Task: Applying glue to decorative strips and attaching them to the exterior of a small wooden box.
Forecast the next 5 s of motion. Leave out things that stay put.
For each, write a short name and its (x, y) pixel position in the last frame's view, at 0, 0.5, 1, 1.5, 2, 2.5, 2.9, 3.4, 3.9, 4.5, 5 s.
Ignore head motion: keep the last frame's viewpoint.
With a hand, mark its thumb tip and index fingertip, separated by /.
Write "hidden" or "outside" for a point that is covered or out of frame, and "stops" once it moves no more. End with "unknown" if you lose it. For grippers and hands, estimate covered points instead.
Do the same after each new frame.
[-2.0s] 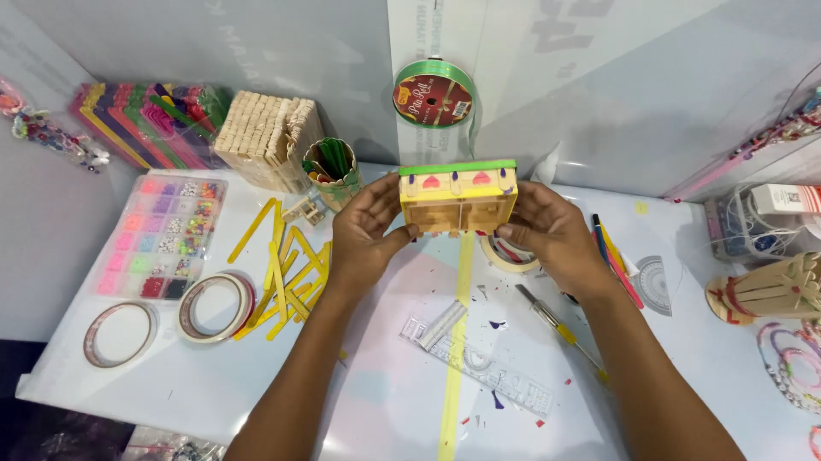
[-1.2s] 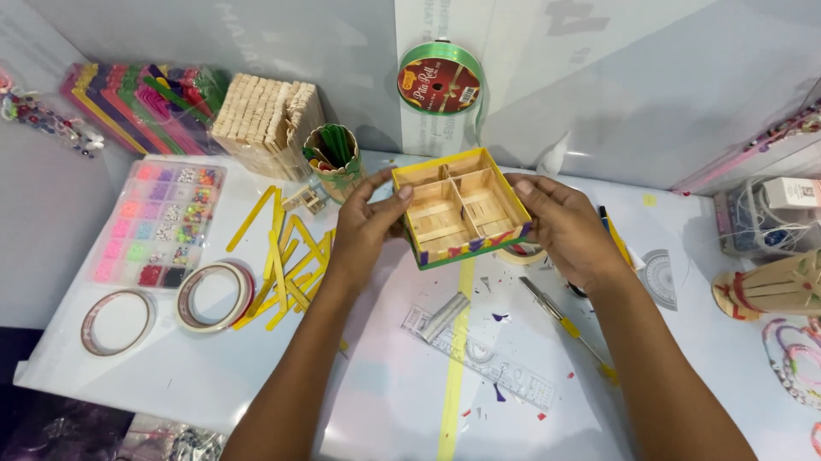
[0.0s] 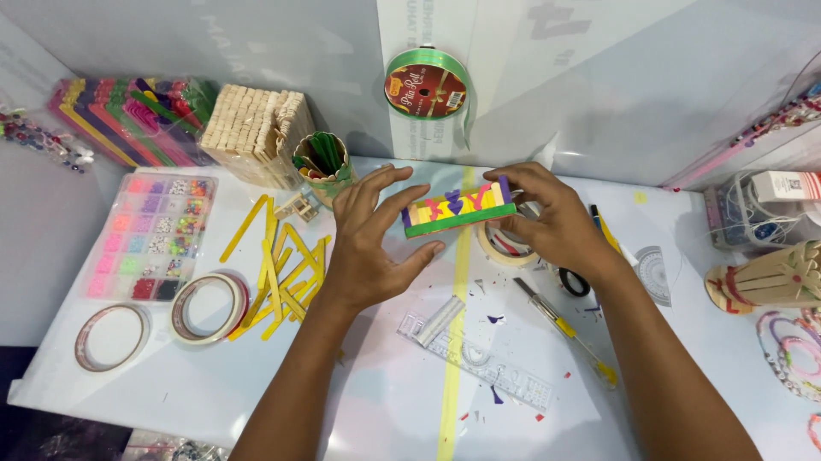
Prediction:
decorated wooden popsicle-stick box: (459, 207) (452, 213) (445, 220) (447, 220) (452, 198) (447, 197) (409, 170) (394, 165) (393, 163) (434, 178) (442, 187)
left hand: (441, 244)/(427, 186) (437, 239)/(430, 201) (419, 218)/(417, 226) (421, 221)/(417, 226) (400, 211)/(400, 183) (373, 197)/(418, 175) (420, 231)/(362, 170) (432, 250)/(341, 178) (427, 245)/(342, 180) (362, 184)/(417, 177) (392, 191)/(430, 192)
right hand: (488, 222)/(488, 173) (486, 224)/(483, 178) (487, 227)/(472, 182) (487, 224)/(472, 180) (493, 210)/(486, 169) (504, 216)/(497, 193) (521, 183)/(535, 155) (446, 244)/(438, 231) (440, 237)/(437, 232) (483, 218)/(497, 157) (474, 224)/(487, 176)

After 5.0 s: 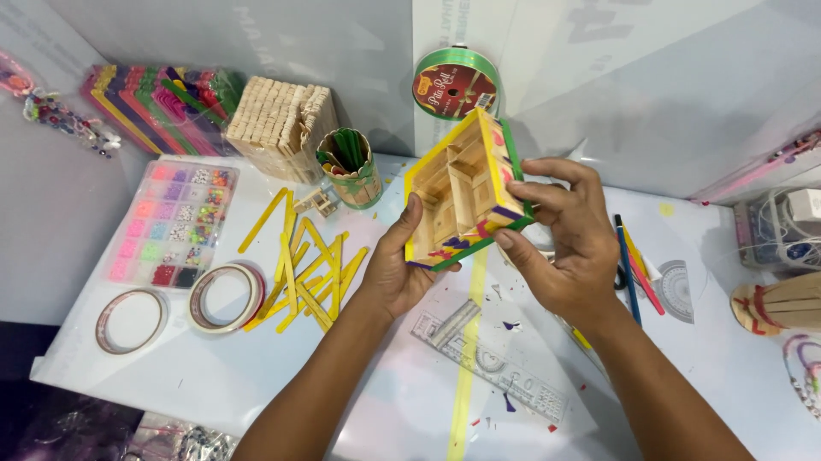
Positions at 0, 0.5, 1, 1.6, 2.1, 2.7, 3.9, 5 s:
decorated wooden popsicle-stick box: (467, 191) (461, 217) (453, 207) (549, 194) (562, 211) (553, 206) (440, 200) (447, 211)
left hand: (415, 193)/(452, 195) (445, 208)/(432, 213) (378, 176)/(375, 213) (446, 217)/(416, 178) (480, 215)/(439, 177) (490, 241)/(476, 190) (423, 250)/(420, 228) (437, 252)/(437, 220)
right hand: (500, 231)/(516, 183) (502, 225)/(514, 197) (477, 205)/(497, 193) (602, 205)/(596, 189) (621, 221)/(610, 207) (614, 212)/(595, 195) (479, 241)/(472, 219) (475, 243)/(470, 236)

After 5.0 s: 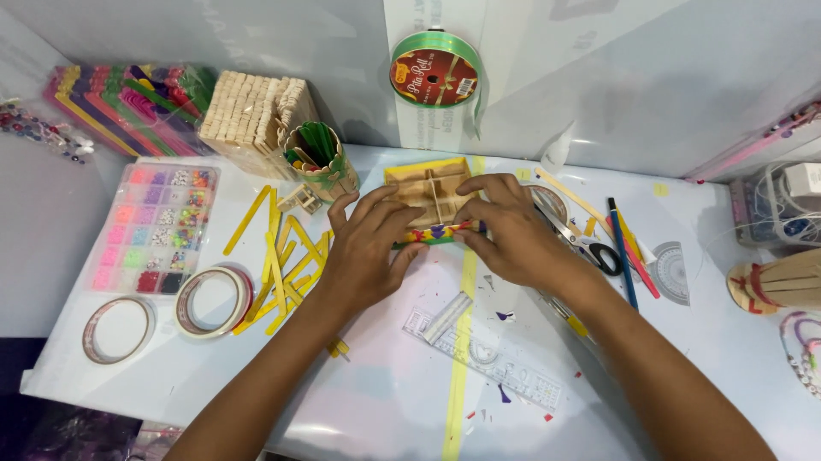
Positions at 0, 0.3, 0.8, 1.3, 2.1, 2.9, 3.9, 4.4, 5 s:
decorated wooden popsicle-stick box: (432, 202) (453, 236) (454, 237) (453, 238) (452, 234) (455, 233) (450, 233) (442, 244) (441, 243)
small white glue bottle: (557, 150) (557, 150) (557, 150) (557, 150) (562, 152) (589, 137) (484, 253) (498, 232) (478, 223)
left hand: (425, 245)/(423, 212) (433, 274)/(431, 229) (436, 269)/(431, 236) (433, 269)/(429, 235) (424, 269)/(423, 224) (433, 266)/(430, 234) (440, 269)/(425, 233) (432, 275)/(421, 233) (428, 273)/(419, 229)
right hand: (463, 234)/(458, 228) (482, 240)/(474, 236) (481, 240)/(476, 240) (479, 240)/(476, 240) (563, 169)/(569, 150) (572, 144)/(595, 148) (488, 264)/(488, 242) (501, 244)/(499, 220) (488, 227)/(472, 211)

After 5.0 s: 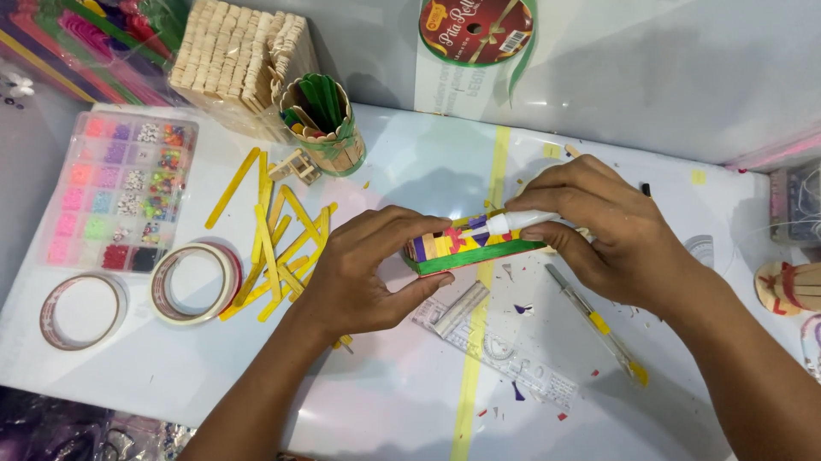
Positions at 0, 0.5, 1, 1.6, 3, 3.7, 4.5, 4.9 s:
small white glue bottle: (520, 222) (514, 223) (512, 223) (509, 221) (555, 211) (553, 215) (556, 216) (559, 207)
left hand: (453, 275)/(447, 224) (452, 275)/(446, 224) (452, 276)/(443, 226) (454, 275)/(441, 225) (452, 273)/(446, 225) (453, 274)/(447, 228) (449, 270)/(449, 243) (448, 275)/(441, 216)
right hand: (529, 225)/(511, 204) (524, 225)/(506, 205) (525, 221)/(507, 205) (524, 219)/(504, 205) (555, 224)/(552, 198) (556, 229)/(553, 199) (558, 231)/(558, 201) (565, 225)/(567, 194)

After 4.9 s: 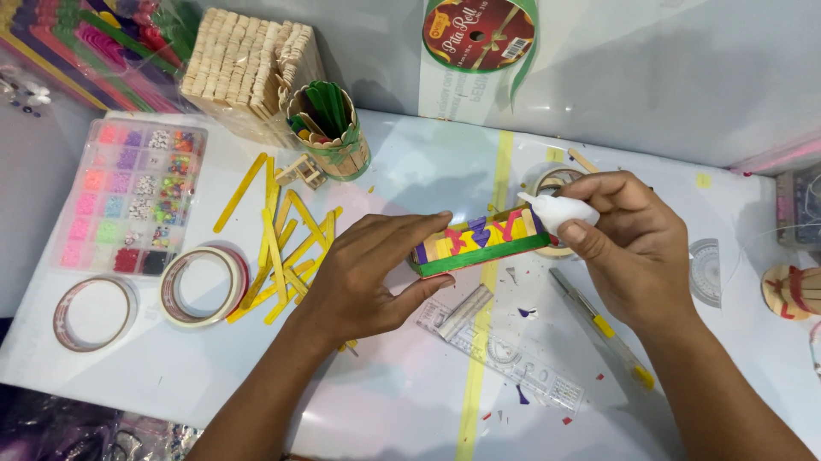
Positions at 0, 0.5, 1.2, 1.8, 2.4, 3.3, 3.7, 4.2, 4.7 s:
left hand: (452, 278)/(444, 220) (454, 279)/(449, 220) (450, 271)/(450, 252) (448, 270)/(448, 251) (447, 272)/(448, 252) (445, 273)/(446, 254) (447, 273)/(447, 254) (447, 273)/(448, 254) (448, 273)/(447, 228)

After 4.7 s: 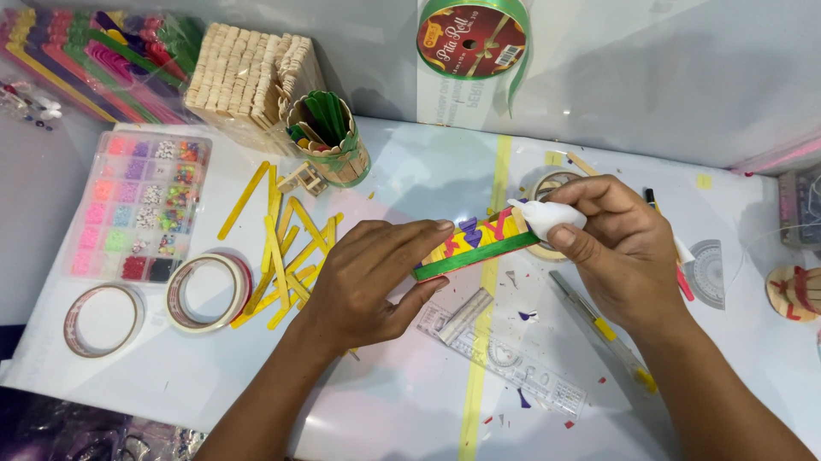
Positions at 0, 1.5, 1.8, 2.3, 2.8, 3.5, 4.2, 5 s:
left hand: (446, 275)/(444, 231) (450, 239)/(443, 246) (452, 226)/(440, 249) (447, 239)/(444, 248) (453, 238)/(447, 247) (452, 240)/(442, 249) (433, 224)/(436, 233) (432, 224)/(434, 233)

